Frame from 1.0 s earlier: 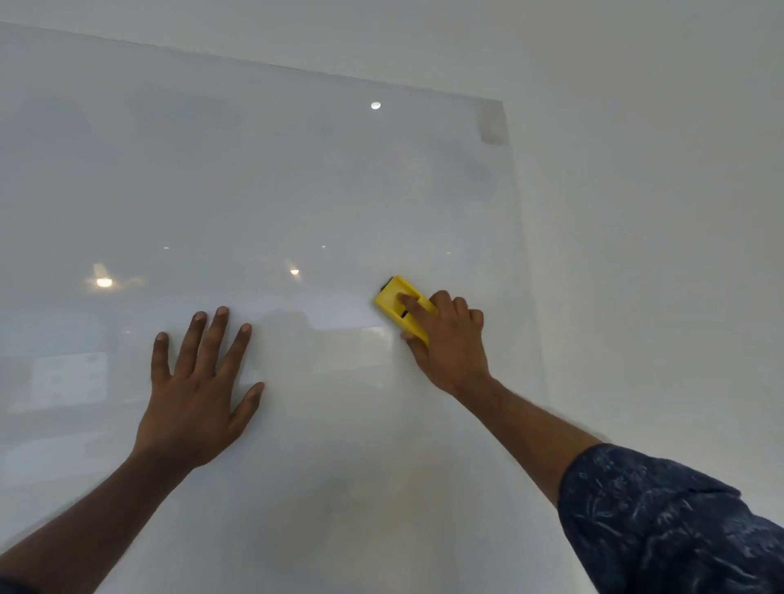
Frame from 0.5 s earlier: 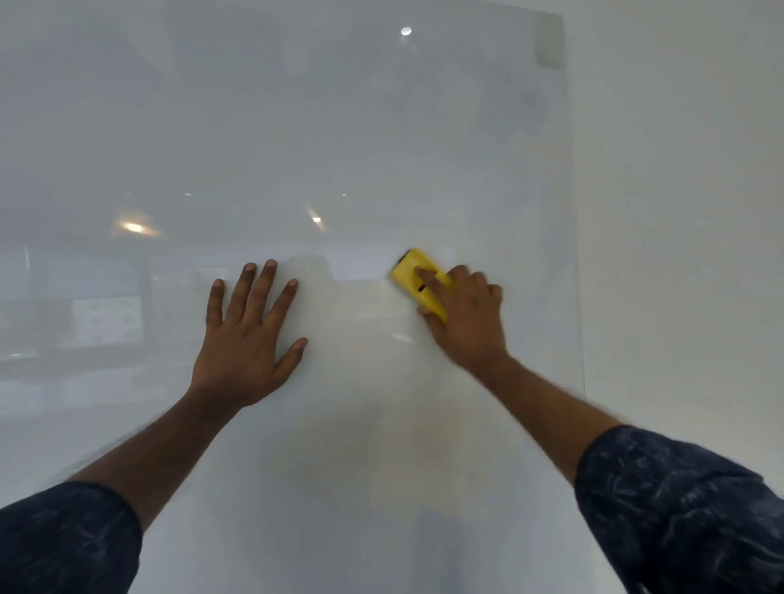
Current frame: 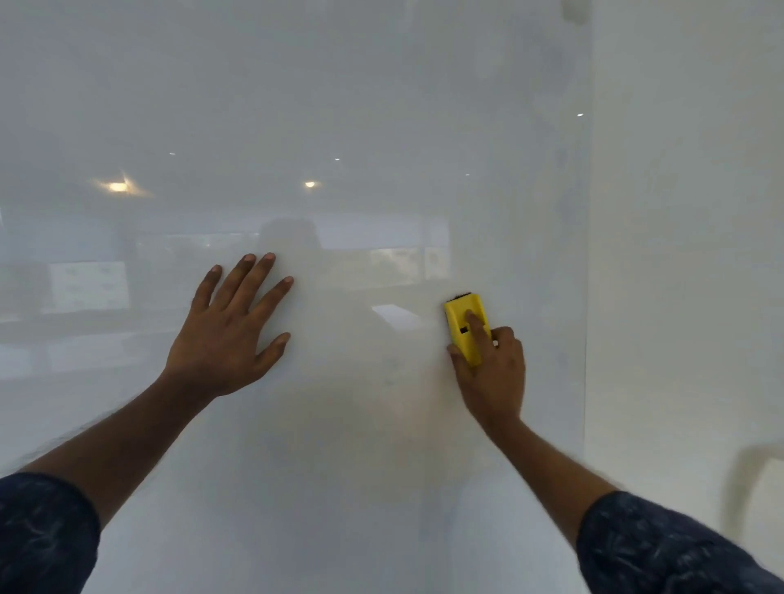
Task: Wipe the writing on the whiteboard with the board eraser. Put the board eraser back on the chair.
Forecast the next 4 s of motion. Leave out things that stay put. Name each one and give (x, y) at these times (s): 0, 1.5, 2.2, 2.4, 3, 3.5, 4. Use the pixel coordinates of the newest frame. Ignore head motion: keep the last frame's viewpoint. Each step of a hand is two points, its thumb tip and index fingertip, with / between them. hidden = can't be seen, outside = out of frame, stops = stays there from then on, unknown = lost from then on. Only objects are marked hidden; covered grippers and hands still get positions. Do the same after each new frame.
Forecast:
yellow board eraser: (469, 331) (441, 292) (464, 261) (494, 286) (486, 353) (563, 530) outside
left hand: (283, 329)/(282, 275) (209, 328)/(202, 276) (244, 314)/(229, 257) (264, 309)/(250, 252) (362, 396)/(360, 344) (472, 542)/(458, 493) outside
right hand: (452, 350)/(471, 319) (420, 301)/(446, 277) (448, 268)/(471, 239) (478, 288)/(502, 261) (472, 358)/(491, 320) (549, 539)/(570, 487) outside

